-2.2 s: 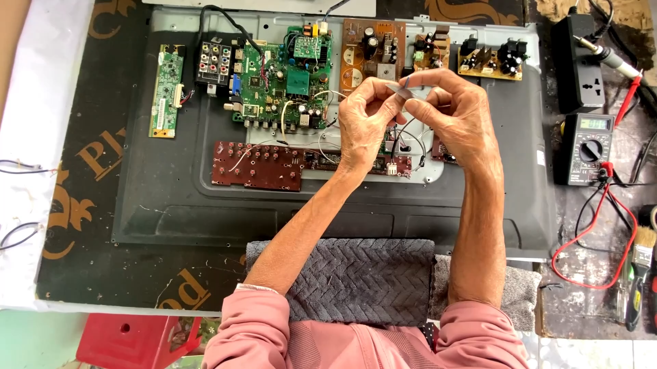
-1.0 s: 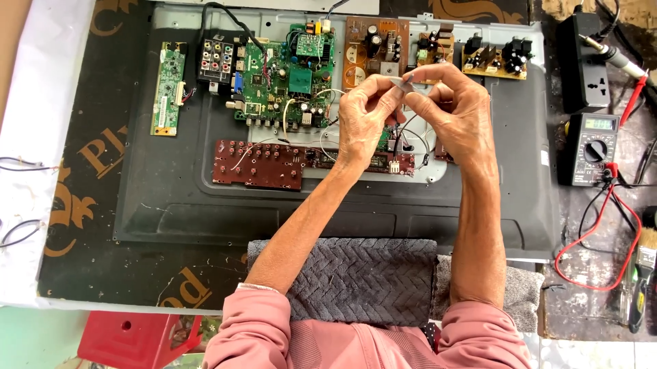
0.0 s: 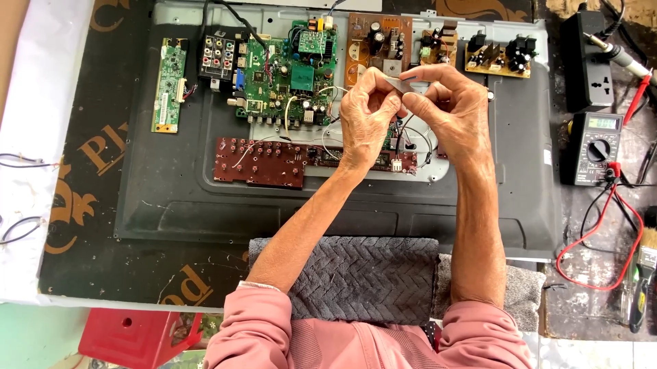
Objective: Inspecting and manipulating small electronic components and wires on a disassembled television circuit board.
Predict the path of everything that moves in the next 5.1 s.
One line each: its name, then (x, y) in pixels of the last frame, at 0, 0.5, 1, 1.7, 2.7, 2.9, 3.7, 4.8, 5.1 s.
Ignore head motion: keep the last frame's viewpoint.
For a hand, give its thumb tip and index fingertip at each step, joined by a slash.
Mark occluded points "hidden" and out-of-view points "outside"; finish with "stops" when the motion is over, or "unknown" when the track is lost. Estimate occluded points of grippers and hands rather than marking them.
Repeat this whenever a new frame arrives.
left hand: (399, 93)/(395, 96) (398, 95)/(396, 101) (407, 87)/(404, 91) (410, 89)/(413, 89) (408, 90)/(403, 96) (404, 89)/(404, 92) (396, 92)/(402, 92) (392, 90)/(394, 92) (402, 88)/(402, 90)
right hand: (404, 93)/(404, 79) (403, 93)/(406, 80) (409, 93)/(405, 79) (415, 101)/(411, 86) (407, 100)/(407, 80) (408, 104)/(410, 80) (400, 92)/(403, 82) (398, 89)/(404, 75) (403, 94)/(403, 79)

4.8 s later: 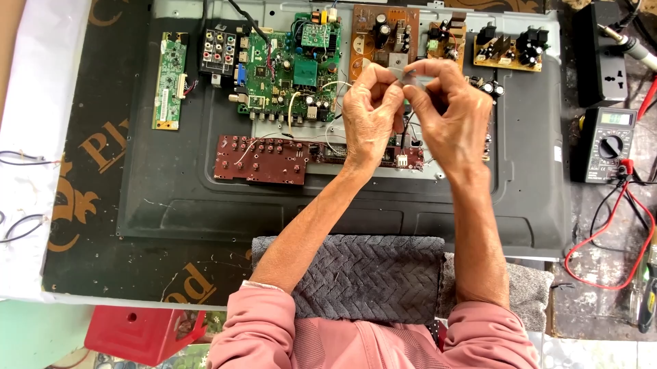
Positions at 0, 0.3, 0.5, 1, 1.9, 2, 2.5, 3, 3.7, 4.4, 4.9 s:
small steel knife blade: (410, 78) (413, 78) (408, 79) (404, 79) (402, 76) (412, 78) (407, 79) (511, 60) hidden hidden (557, 242)
thin electrical wires: (404, 105) (406, 106) (405, 106) (402, 105) (399, 105) (403, 102) (404, 103) (418, 113) (426, 121) (437, 125) (439, 130)
left hand: (400, 85)/(402, 88) (410, 83)/(410, 85) (400, 85)/(406, 86) (392, 86)/(397, 91) (390, 84)/(390, 90) (404, 84)/(404, 84) (395, 90)/(400, 88) (428, 94)/(426, 96) (432, 104)/(438, 103) (445, 104)/(445, 104) (450, 112)/(447, 110)
right hand: (406, 84)/(412, 70) (411, 89)/(412, 74) (407, 87)/(411, 76) (403, 84)/(404, 74) (403, 82)/(406, 68) (407, 84)/(412, 68) (407, 86)/(409, 73) (494, 62)/(503, 44) outside (553, 358)/(577, 336) (550, 256)/(566, 237)

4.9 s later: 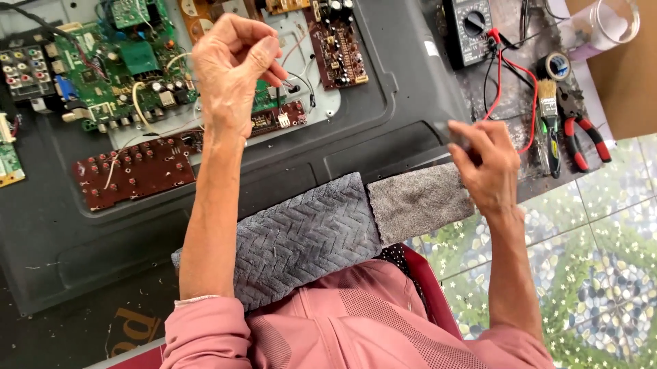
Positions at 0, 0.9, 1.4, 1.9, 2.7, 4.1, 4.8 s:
small steel knife blade: (443, 130) (394, 100) (306, 45) stops
thin electrical wires: (279, 64) (267, 66) (255, 52) (257, 44) (251, 41) (255, 49) (272, 50)
left hand: (279, 39)/(274, 38) (271, 38)/(269, 46) (258, 33)/(260, 38) (261, 34)/(264, 36) (253, 32)/(257, 30) (249, 29)/(252, 28) (264, 37)/(260, 31)
right hand: (450, 147)/(454, 123) (317, 31)/(302, 7) (253, 35)/(244, 30) (240, 24)/(252, 29) (237, 6)/(223, 4) (301, 39)/(293, 7) (293, 38)/(297, 35)

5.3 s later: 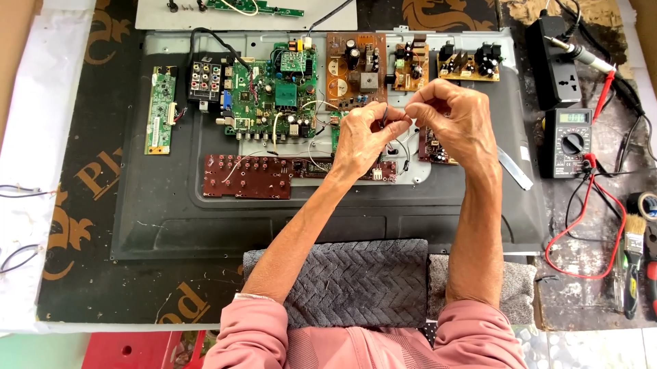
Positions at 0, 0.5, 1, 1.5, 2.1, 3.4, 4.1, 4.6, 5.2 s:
thin electrical wires: (400, 119) (397, 114) (394, 112) (389, 112) (389, 114) (387, 112) (388, 111) (384, 111) (391, 112)
left hand: (408, 123)/(408, 117) (403, 116)/(404, 110) (397, 110)/(401, 106) (391, 112)/(390, 83) (396, 118)/(395, 88) (395, 119)/(389, 115) (400, 113)/(390, 120) (403, 121)/(400, 116) (404, 116)/(399, 121)
right hand: (404, 107)/(409, 109) (402, 108)/(405, 103) (398, 110)/(403, 99) (389, 113)/(393, 105) (388, 109)/(391, 107) (385, 100)/(401, 103) (390, 103)/(392, 86) (385, 100)/(386, 101) (385, 101)/(393, 101)

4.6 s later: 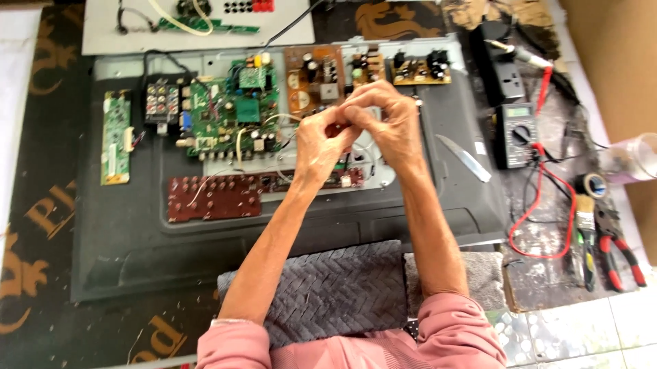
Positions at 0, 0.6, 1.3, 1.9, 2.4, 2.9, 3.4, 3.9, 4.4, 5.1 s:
left hand: (362, 129)/(359, 125) (363, 125)/(358, 130) (356, 119)/(359, 125) (360, 115)/(358, 123) (358, 113)/(357, 122) (356, 115)/(356, 122) (357, 117)/(355, 124) (361, 117)/(357, 125) (362, 115)/(358, 124) (356, 115)/(357, 121)

